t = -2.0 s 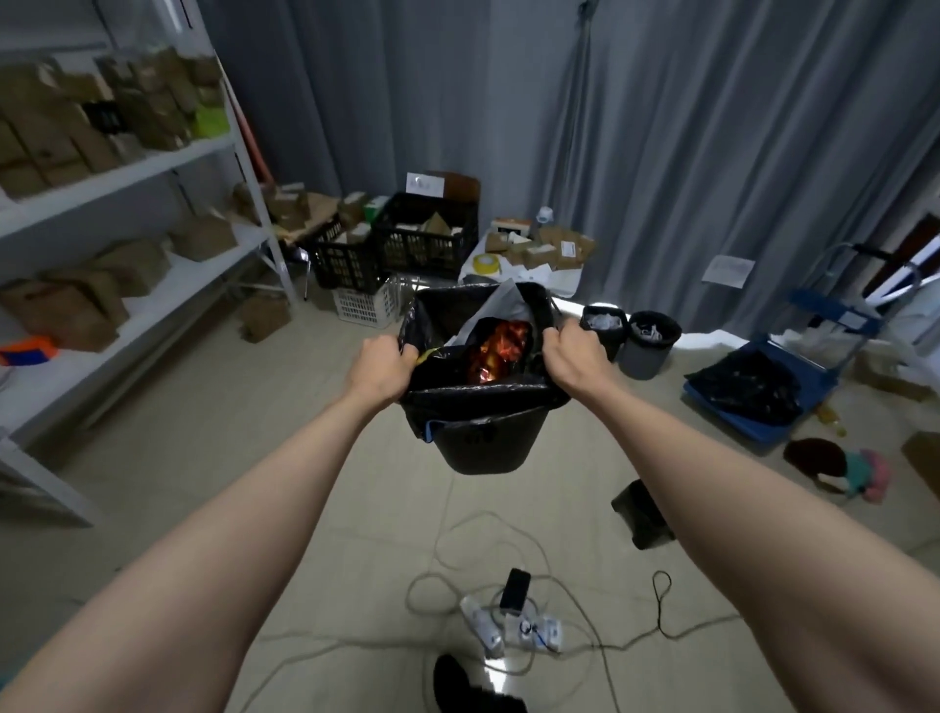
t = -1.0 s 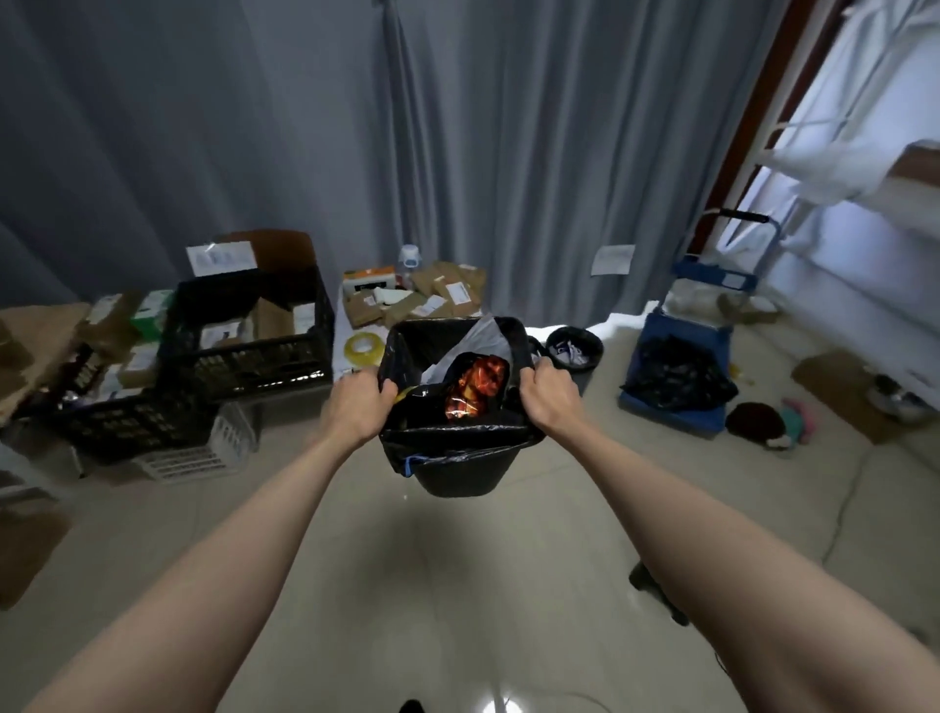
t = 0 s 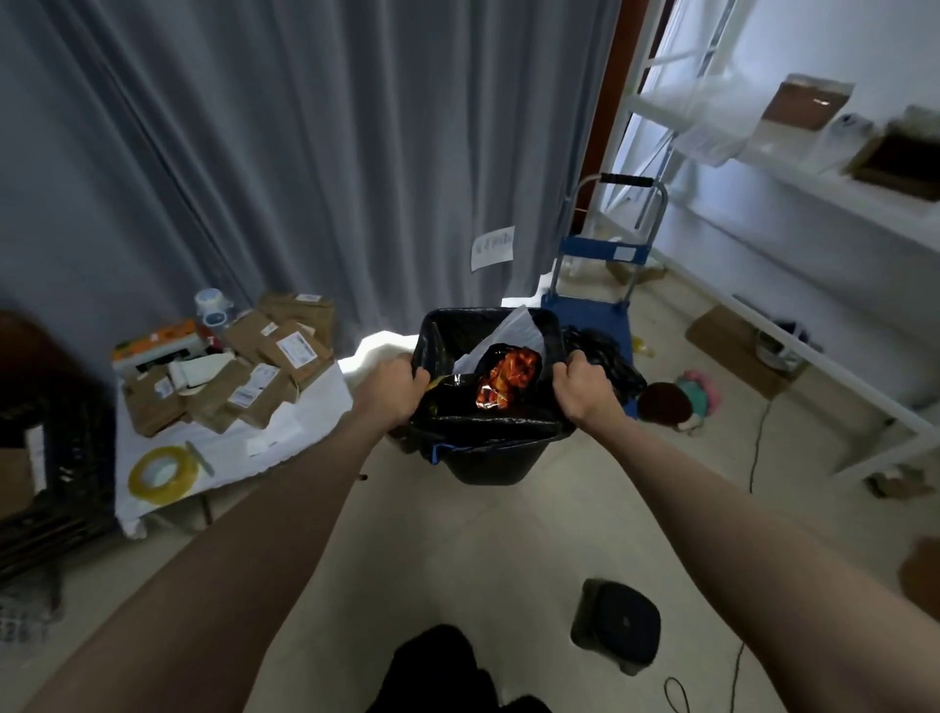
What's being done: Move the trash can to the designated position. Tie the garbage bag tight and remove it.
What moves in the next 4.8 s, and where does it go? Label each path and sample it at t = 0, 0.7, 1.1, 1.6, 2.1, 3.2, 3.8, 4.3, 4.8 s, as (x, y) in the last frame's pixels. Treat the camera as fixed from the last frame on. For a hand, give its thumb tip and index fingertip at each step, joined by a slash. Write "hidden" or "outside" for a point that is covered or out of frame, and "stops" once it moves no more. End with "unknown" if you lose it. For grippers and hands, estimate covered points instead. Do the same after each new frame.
black square trash can: (491, 397) (510, 343) (518, 347) (521, 386) (505, 423) (512, 435) stops
black garbage bag with blue drawstring: (491, 379) (511, 315) (525, 319) (532, 368) (514, 416) (521, 430) stops
left hand: (420, 365)/(414, 378) (464, 314)/(458, 324) (486, 324)/(480, 334) (503, 379)/(497, 385) (489, 423)/(483, 430) (496, 428)/(490, 440) (501, 427)/(493, 421) (507, 417)/(498, 403) (514, 403)/(513, 389)
right hand: (557, 358)/(561, 368) (555, 300)/(560, 308) (560, 300)/(566, 307) (557, 346)/(560, 351) (533, 394)/(540, 400) (543, 410)/(545, 413) (543, 403)/(547, 412) (538, 391)/(535, 394) (537, 401)/(537, 399)

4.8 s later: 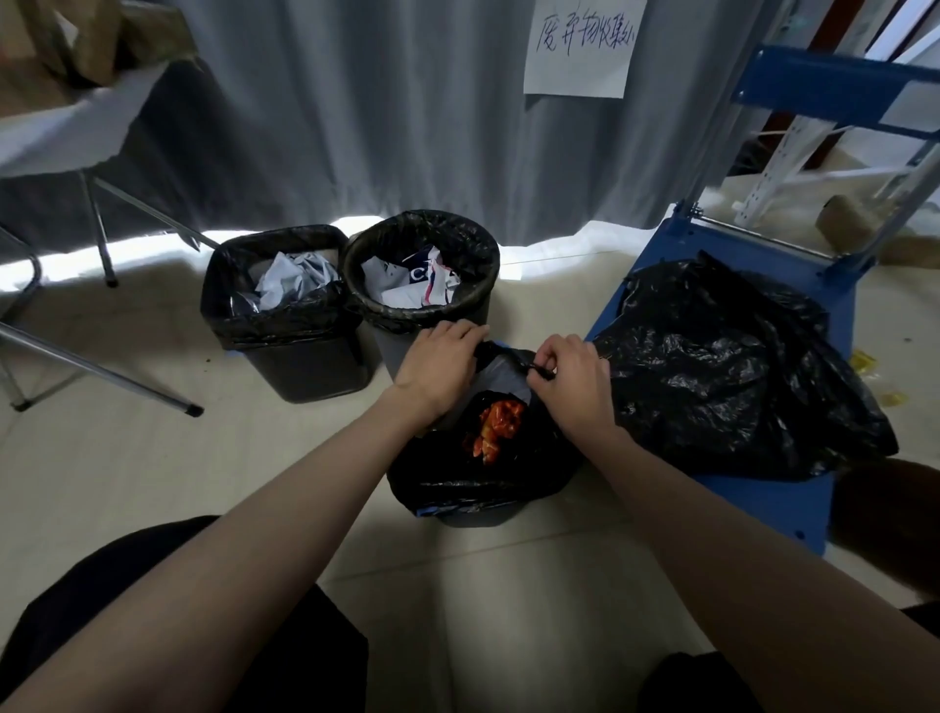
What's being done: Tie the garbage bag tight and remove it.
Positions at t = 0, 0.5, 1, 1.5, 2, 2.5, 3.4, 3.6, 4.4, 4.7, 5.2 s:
left hand: (472, 353)/(487, 319) (467, 330)/(473, 323) (442, 340)/(449, 334) (474, 374)/(476, 335) (506, 492)/(507, 473) (517, 476)/(509, 476) (472, 493)/(473, 469) (464, 469)/(459, 452) (367, 465)/(368, 473) (393, 467)/(386, 472) (371, 415)/(365, 390)
right hand: (537, 370)/(540, 364) (528, 362)/(534, 342) (550, 377)/(561, 366) (558, 404)/(581, 387) (557, 436)/(591, 404) (561, 408)/(561, 407) (572, 415)/(574, 404) (549, 437)/(537, 414) (499, 506)/(503, 483) (500, 500)/(502, 479) (514, 496)/(517, 478)

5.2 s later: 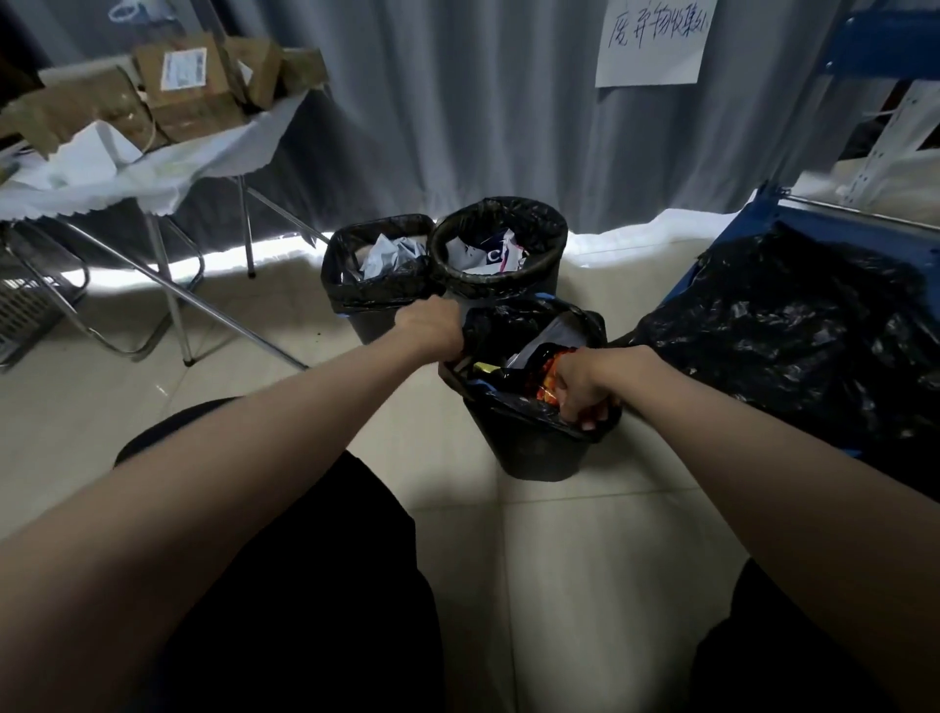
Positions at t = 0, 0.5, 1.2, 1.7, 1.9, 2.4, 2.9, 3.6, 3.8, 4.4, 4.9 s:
left hand: (449, 346)/(445, 328) (460, 332)/(452, 324) (438, 302)/(437, 289) (485, 299)/(489, 294) (460, 274)/(463, 262) (534, 289)/(538, 280) (529, 290)/(530, 276) (562, 269)/(561, 272) (558, 250)/(557, 253) (555, 277)/(550, 250) (509, 293)/(510, 290)
right hand: (567, 419)/(571, 406) (580, 330)/(579, 321) (624, 326)/(615, 317) (612, 315)/(606, 313) (637, 298)/(626, 296) (608, 303)/(611, 285) (631, 306)/(624, 300) (564, 291)/(566, 291) (575, 303)/(583, 305) (550, 278)/(556, 282) (588, 251)/(589, 258)

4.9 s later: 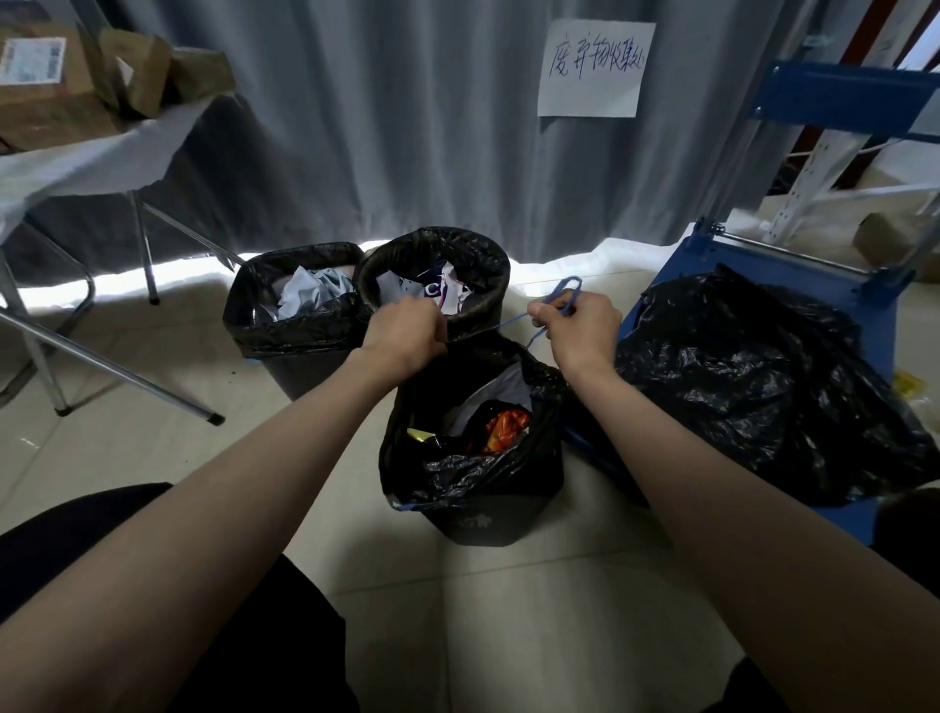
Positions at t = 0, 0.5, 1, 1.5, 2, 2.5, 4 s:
left hand: (443, 346)/(444, 341) (495, 313)/(491, 308) (506, 315)/(477, 310) (471, 233)/(475, 259) (462, 330)/(428, 316) (460, 408)/(444, 408) (452, 288)/(451, 293)
right hand: (532, 301)/(532, 308) (491, 303)/(498, 293) (517, 358)/(518, 361) (531, 368)/(538, 374) (512, 371)/(524, 376) (502, 423)/(497, 422) (490, 422)/(501, 423)

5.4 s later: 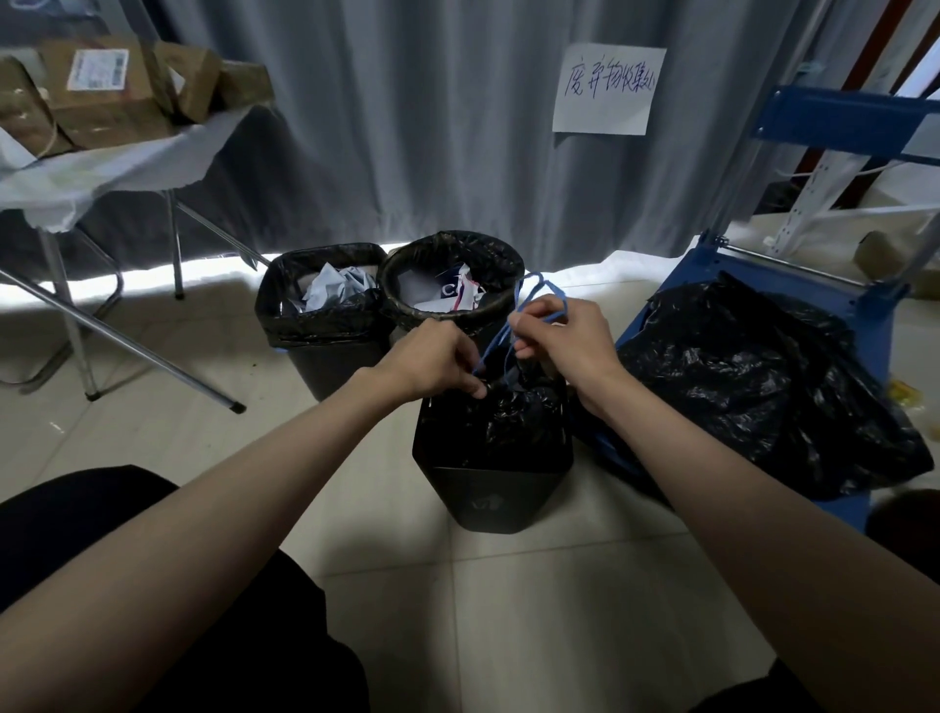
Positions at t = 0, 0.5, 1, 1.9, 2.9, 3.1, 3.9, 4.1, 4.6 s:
black garbage bag with blue drawstring: (508, 413) (505, 410) (510, 408) (512, 397) (508, 391) (509, 393) (513, 390) stops
left hand: (487, 392)/(482, 372) (504, 347)/(481, 350) (494, 333)/(483, 333) (480, 321)/(471, 324) (501, 293)/(500, 289) (508, 301)/(494, 305) (493, 334)/(479, 331) (510, 337)/(493, 331) (520, 328)/(491, 326)
right hand: (513, 318)/(520, 326) (507, 394)/(512, 376) (514, 355)/(533, 357) (511, 305)/(512, 308) (480, 323)/(483, 336) (491, 320)/(486, 322) (501, 318)/(500, 316) (497, 318)/(495, 316) (508, 292)/(504, 311)

